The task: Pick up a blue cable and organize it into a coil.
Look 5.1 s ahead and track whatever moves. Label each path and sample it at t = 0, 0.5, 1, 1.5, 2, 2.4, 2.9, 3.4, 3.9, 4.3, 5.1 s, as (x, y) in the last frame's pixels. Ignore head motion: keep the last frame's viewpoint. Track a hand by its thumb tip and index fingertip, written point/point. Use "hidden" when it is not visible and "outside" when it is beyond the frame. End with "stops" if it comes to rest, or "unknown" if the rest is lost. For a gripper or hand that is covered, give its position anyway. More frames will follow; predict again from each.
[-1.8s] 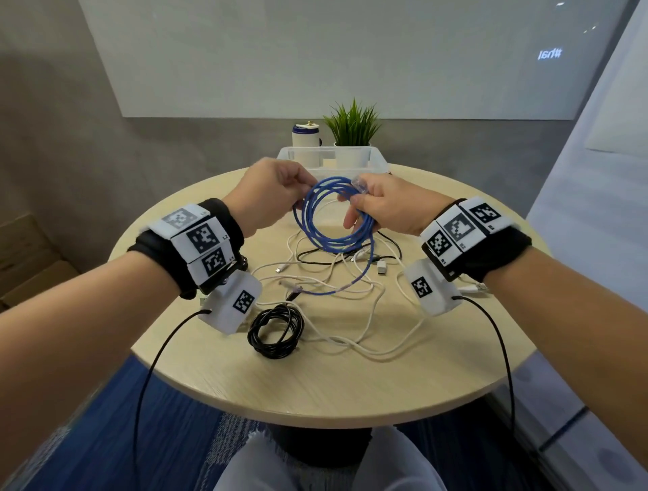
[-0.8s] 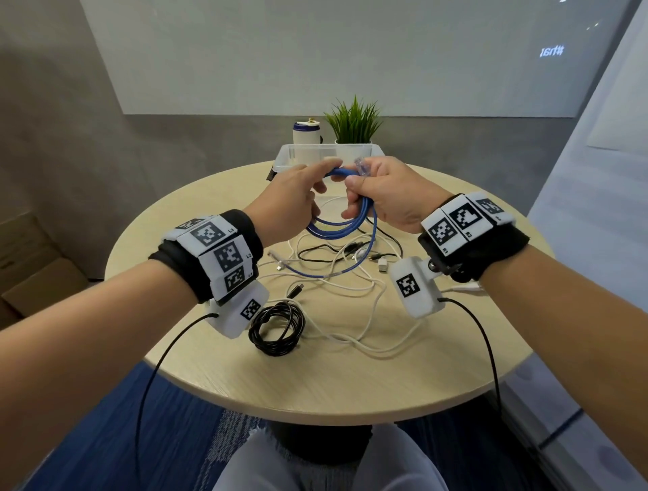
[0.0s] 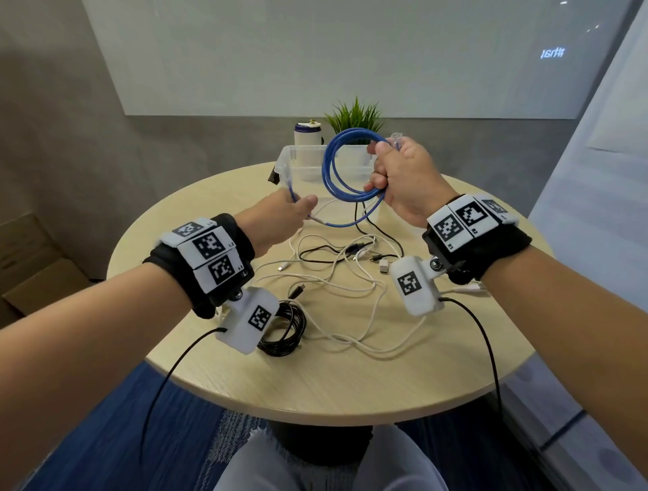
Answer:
blue ethernet cable: (353, 168) (340, 189) (331, 199) (339, 214) (341, 211) (339, 218) (333, 229) (332, 225) (333, 219) (333, 220) (326, 234)
left hand: (313, 194)/(309, 203) (303, 183)/(322, 190) (285, 162)/(305, 173) (309, 180)/(330, 185) (311, 211)/(325, 205) (330, 200)/(331, 184) (335, 193)/(331, 181) (324, 183)/(321, 183) (293, 187)/(301, 190) (308, 200)/(323, 200) (327, 198)/(319, 190)
right hand: (378, 145)/(367, 150) (361, 163)/(345, 168) (346, 179)/(333, 183) (347, 182)/(335, 191) (349, 178)/(343, 183) (345, 183)/(342, 187) (338, 195)/(338, 198) (341, 196)/(337, 200) (340, 189)/(334, 194) (337, 189)/(335, 192) (331, 202)/(323, 203)

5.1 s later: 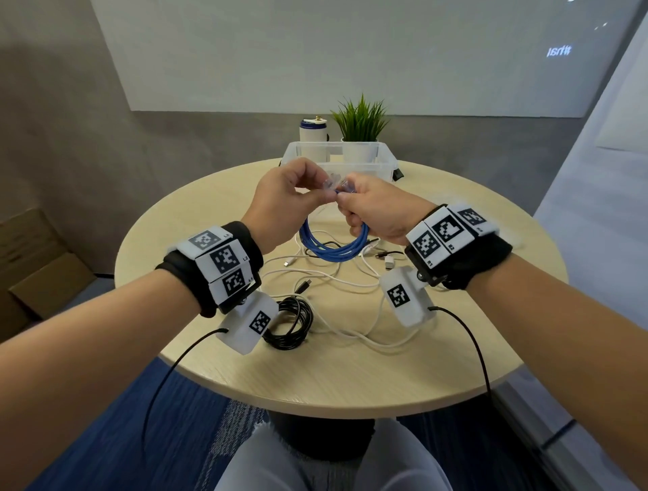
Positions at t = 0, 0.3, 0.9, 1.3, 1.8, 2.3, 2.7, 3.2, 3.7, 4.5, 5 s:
blue ethernet cable: (333, 229) (329, 227) (318, 211) (297, 206) (317, 207) (321, 211) (331, 215) (330, 219) (320, 223) (333, 227) (301, 256)
left hand: (334, 194)/(327, 185) (330, 195)/(314, 184) (311, 173)/(313, 188) (281, 168)/(286, 184) (307, 165)/(314, 182) (309, 171)/(313, 187) (312, 185)/(321, 198) (313, 183)/(319, 202) (304, 189)/(307, 207) (327, 193)/(327, 203) (294, 232)/(299, 223)
right hand: (338, 197)/(331, 199) (335, 205)/(325, 197) (340, 177)/(332, 188) (341, 194)/(333, 188) (353, 199)/(349, 201) (342, 194)/(330, 194) (347, 207)/(333, 188) (329, 214)/(331, 199) (325, 209)/(329, 196) (341, 207)/(341, 196) (304, 235)/(316, 229)

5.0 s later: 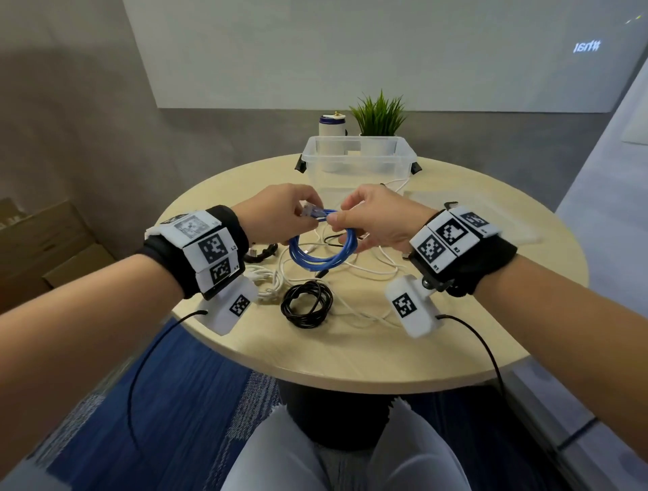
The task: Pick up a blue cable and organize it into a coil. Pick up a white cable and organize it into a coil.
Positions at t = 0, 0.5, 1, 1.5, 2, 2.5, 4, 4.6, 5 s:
blue ethernet cable: (322, 241) (278, 278) (259, 252) (304, 260) (320, 261) stops
white USB cable: (356, 263) (356, 263) (325, 226) (354, 190) (351, 200) (349, 211) (354, 134) (355, 132) (347, 119)
long off-white cable: (372, 309) (373, 313) (380, 253) (395, 239) (385, 286) stops
left hand: (316, 218)/(321, 210) (275, 262)/(275, 252) (248, 243)/(240, 244) (293, 247)/(279, 248) (318, 191)/(321, 191) (309, 199)/(310, 205) (354, 185)/(354, 180) (362, 167)/(363, 174) (350, 143)/(357, 150)
right hand: (326, 220)/(337, 215) (344, 327)/(343, 299) (356, 220)/(361, 229) (386, 166)/(379, 174) (369, 182)/(362, 186) (377, 211)/(367, 210) (375, 146)/(371, 142) (383, 197)/(376, 187) (383, 231)/(377, 224)

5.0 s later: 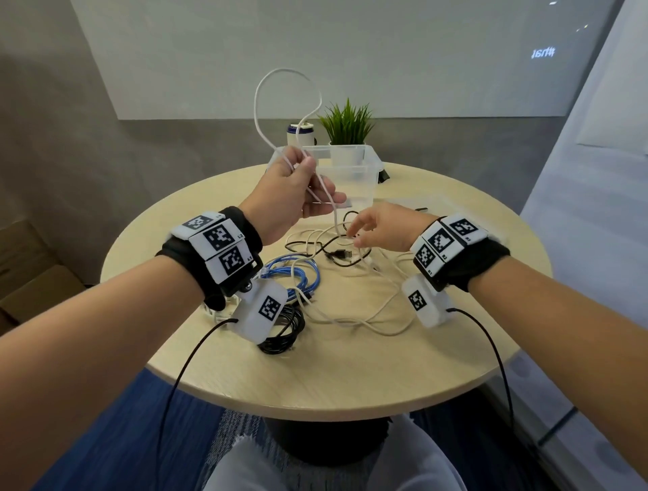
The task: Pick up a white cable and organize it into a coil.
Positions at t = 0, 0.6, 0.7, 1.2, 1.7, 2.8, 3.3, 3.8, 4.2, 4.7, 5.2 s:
white USB cable: (294, 137) (303, 139) (301, 145) (284, 155) (255, 120) (328, 182) (331, 191) (307, 163) (341, 163) (319, 168) (315, 156)
thin black cable: (337, 250) (343, 255) (346, 253) (355, 246) (346, 250) (357, 250) stops
left hand: (309, 157)/(316, 164) (299, 166)/(302, 171) (293, 167)/(297, 173) (274, 169)/(281, 174) (251, 146)/(259, 149) (321, 200)/(312, 196) (315, 164)/(320, 193) (261, 151)/(273, 169) (300, 199)/(303, 215) (307, 208)/(300, 226) (299, 172)/(295, 183)
right hand: (350, 244)/(344, 237) (369, 244)/(352, 240) (378, 238)/(357, 236) (370, 232)/(371, 224) (381, 243)/(352, 251) (368, 169)/(361, 177) (349, 223)/(352, 229) (389, 215)/(385, 226) (405, 146)/(396, 162) (369, 168)/(376, 198) (369, 161)/(375, 184)

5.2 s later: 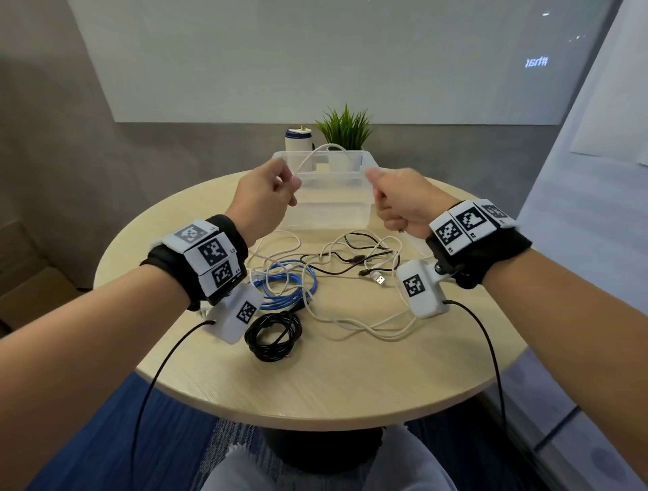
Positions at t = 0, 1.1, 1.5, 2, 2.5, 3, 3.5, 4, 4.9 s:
white USB cable: (314, 162) (348, 185) (334, 232) (339, 193) (363, 198) (328, 205) (363, 188) (324, 213) (342, 191)
left hand: (298, 178)/(294, 189) (307, 216)/(317, 215) (322, 245)/(326, 250) (285, 198)/(292, 206) (323, 256)/(337, 262) (305, 194)/(305, 201) (314, 253)/(319, 261) (306, 213)/(302, 223) (288, 199)/(291, 208)
right hand: (368, 168)/(374, 191) (368, 151)/(363, 176) (344, 190)/(334, 207) (345, 174)/(352, 204) (366, 168)/(349, 172) (328, 199)/(337, 233) (373, 151)/(355, 160) (326, 206)/(326, 227) (357, 155)/(353, 177)

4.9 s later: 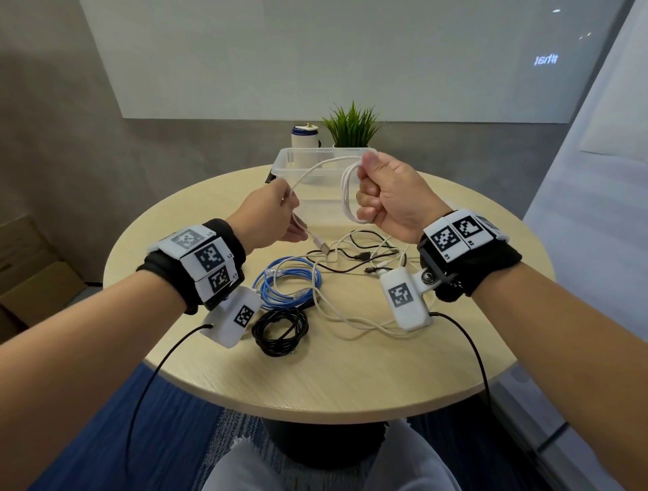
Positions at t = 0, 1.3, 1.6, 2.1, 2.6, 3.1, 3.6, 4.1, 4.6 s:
white USB cable: (349, 187) (338, 203) (336, 200) (357, 180) (338, 187) (336, 194) (328, 203) (322, 210) (317, 196)
left hand: (295, 195)/(298, 204) (334, 221)/(338, 217) (332, 232)/(319, 213) (310, 208)/(299, 206) (323, 186)/(328, 187) (311, 188)/(328, 196) (316, 189)/(331, 192) (327, 167)/(328, 200) (299, 169)/(313, 195)
right hand: (364, 151)/(361, 173) (345, 176)/(342, 195) (346, 183)/(343, 194) (372, 167)/(365, 174) (349, 176)/(340, 182) (349, 182)/(341, 186) (341, 195)/(334, 191) (323, 225)/(322, 214) (352, 167)/(353, 170)

